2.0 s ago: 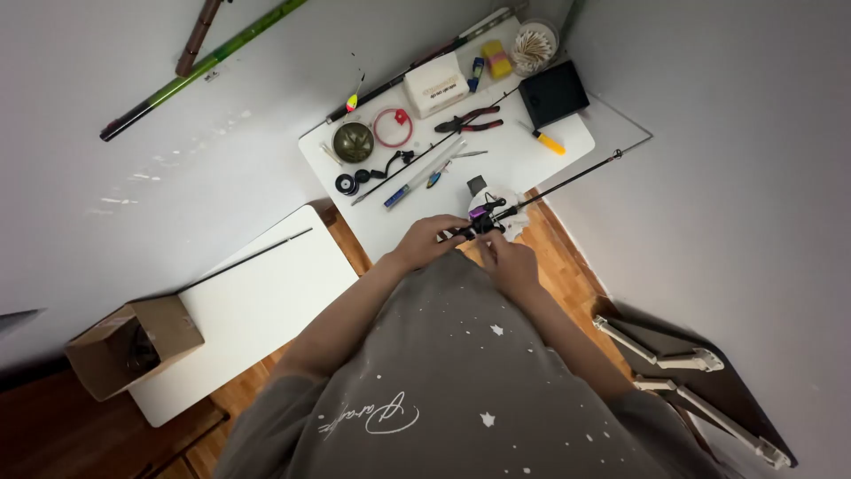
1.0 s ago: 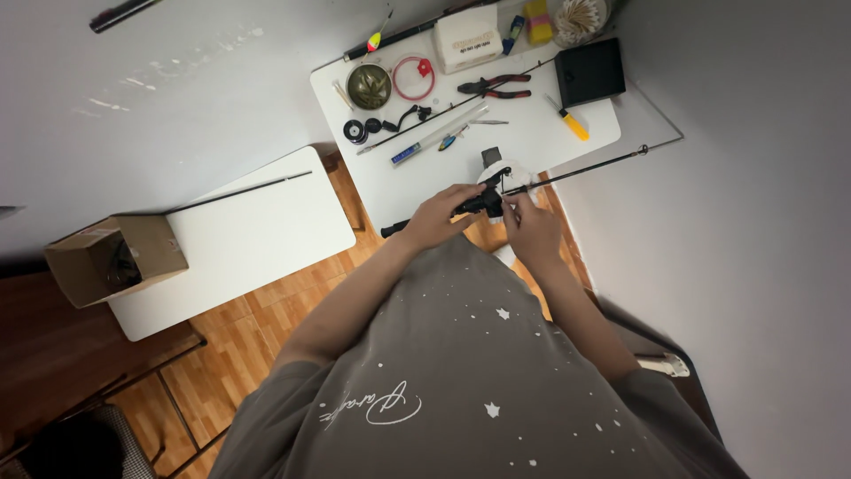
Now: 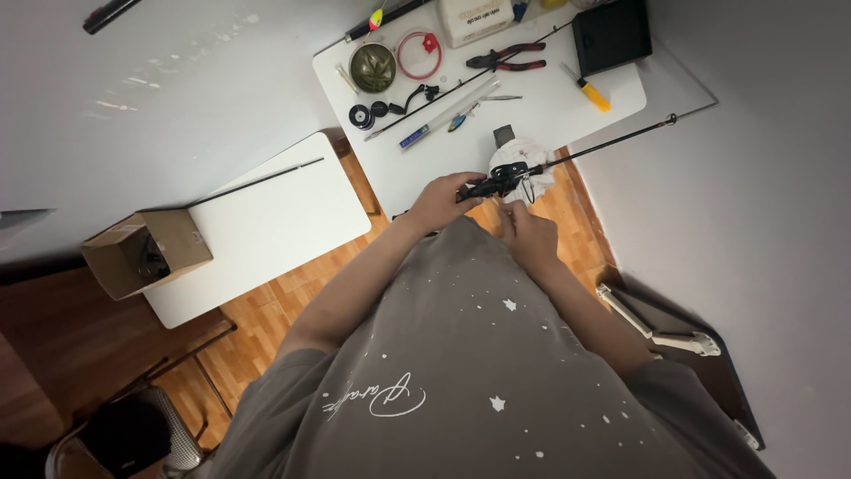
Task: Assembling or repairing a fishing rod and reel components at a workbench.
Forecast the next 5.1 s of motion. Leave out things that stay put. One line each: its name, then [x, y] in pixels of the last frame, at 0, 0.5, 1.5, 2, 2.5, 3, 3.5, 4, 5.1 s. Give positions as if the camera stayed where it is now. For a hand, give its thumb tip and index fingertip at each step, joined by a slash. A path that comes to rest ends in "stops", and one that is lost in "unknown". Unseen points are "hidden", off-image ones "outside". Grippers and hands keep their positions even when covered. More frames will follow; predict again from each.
cotton swab: [501, 204] [498, 203] [494, 207] [498, 204] [494, 205] [495, 198] [491, 177] [468, 155] [468, 182]
left hand: [480, 203]/[484, 177] [477, 205]/[486, 179] [476, 207]/[482, 182] [475, 207]/[482, 183] [477, 206]/[483, 182] [482, 207]/[481, 180] [486, 179]/[489, 165] [463, 150]/[463, 145] [472, 188]/[476, 187]
right hand: [501, 214]/[506, 210] [500, 211]/[506, 209] [497, 214]/[495, 219] [503, 212]/[503, 213] [493, 212]/[495, 213] [498, 205]/[499, 201] [493, 189]/[497, 182] [511, 179]/[514, 167] [496, 205]/[509, 165]

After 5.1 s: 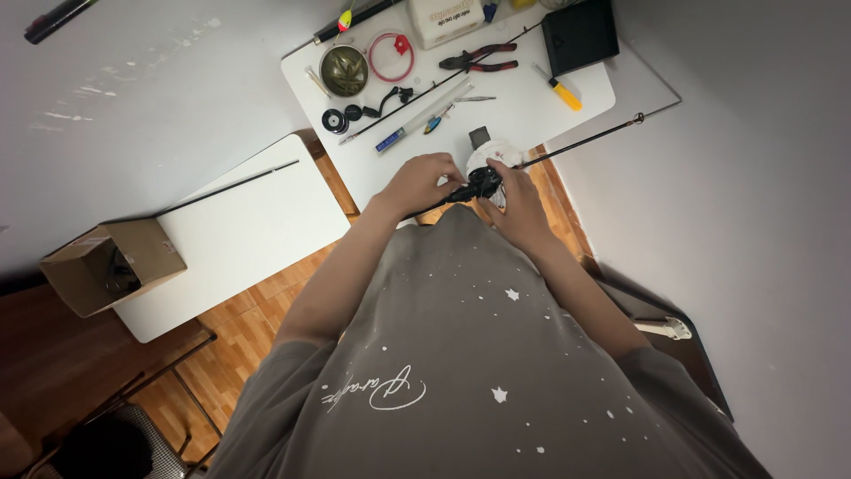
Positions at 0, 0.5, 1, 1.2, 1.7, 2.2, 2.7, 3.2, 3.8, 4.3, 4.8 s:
cotton swab: [452, 181] [443, 182] [448, 175] [447, 176] [456, 163] [453, 153] [458, 163] [459, 161] [439, 181] stops
left hand: [456, 187]/[460, 185] [448, 188]/[452, 186] [455, 181]/[458, 178] [453, 180]/[456, 178] [457, 171]/[463, 165] [458, 160]/[456, 144] [459, 162]/[457, 159] [458, 163]/[459, 159] [439, 189]/[440, 179] [436, 180]/[430, 179] [433, 179]/[428, 179]

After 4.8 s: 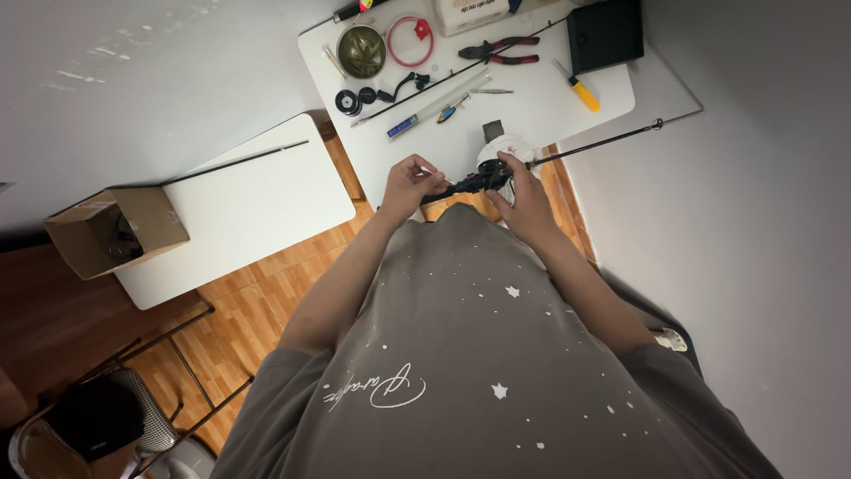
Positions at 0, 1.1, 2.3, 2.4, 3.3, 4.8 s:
left hand: [440, 173]/[434, 173] [446, 179]/[439, 178] [460, 191]/[452, 189] [461, 192]/[453, 190] [451, 186]/[442, 186] [451, 190]/[452, 189]

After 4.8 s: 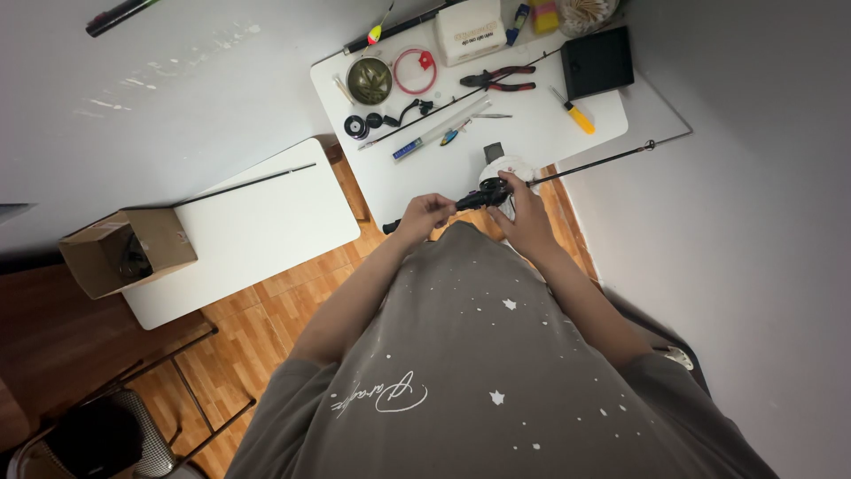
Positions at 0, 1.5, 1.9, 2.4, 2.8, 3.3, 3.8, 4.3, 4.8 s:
left hand: [453, 208]/[454, 208] [453, 208]/[455, 209] [450, 208]/[450, 205] [449, 206]/[449, 202] [450, 206]/[449, 203] [456, 207]/[457, 199] [454, 202]/[456, 195] [467, 199]/[468, 193] [470, 202]/[468, 190]

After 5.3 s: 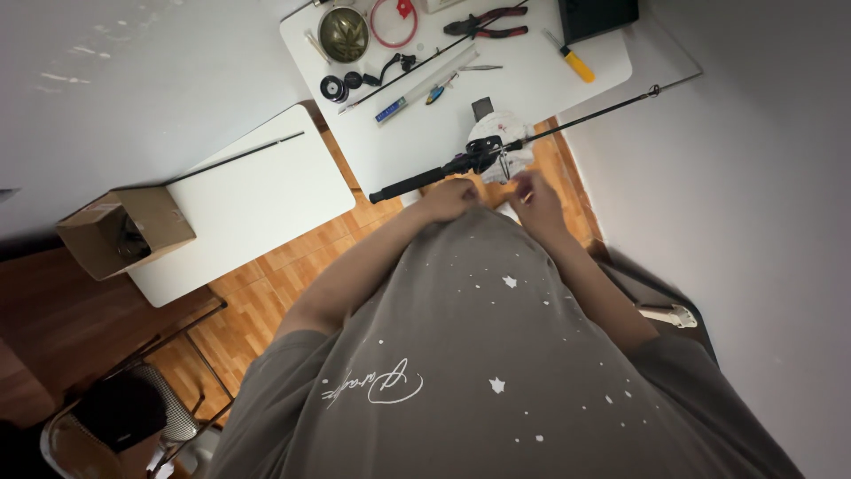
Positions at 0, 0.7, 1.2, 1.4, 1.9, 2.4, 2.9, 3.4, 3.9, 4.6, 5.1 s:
black fishing rod with reel: [491, 153] [491, 153] [491, 153] [491, 153] [480, 168] [492, 162] [493, 164] [486, 170] [488, 164] stops
cotton swab: hidden [500, 190] [503, 183] [523, 161] [527, 156] [531, 152] [536, 151] [588, 135] [614, 115] [629, 128] [623, 117]
left hand: [478, 201]/[473, 198] [502, 189]/[499, 198] [502, 184]/[507, 200] [484, 184]/[483, 191] [456, 197]/[445, 165] [465, 178]/[458, 172] [466, 180]/[465, 176] [446, 189]/[438, 188] [441, 183]/[430, 184] stops
right hand: [506, 195]/[516, 178] [508, 196]/[505, 193] [509, 180]/[508, 186] [521, 156]/[521, 163] [520, 159]/[526, 159] [532, 148]/[538, 149] [532, 154]/[540, 152] [577, 129]/[586, 132] [613, 113]/[618, 115] [628, 126]/[631, 126] [624, 120]/[625, 122]

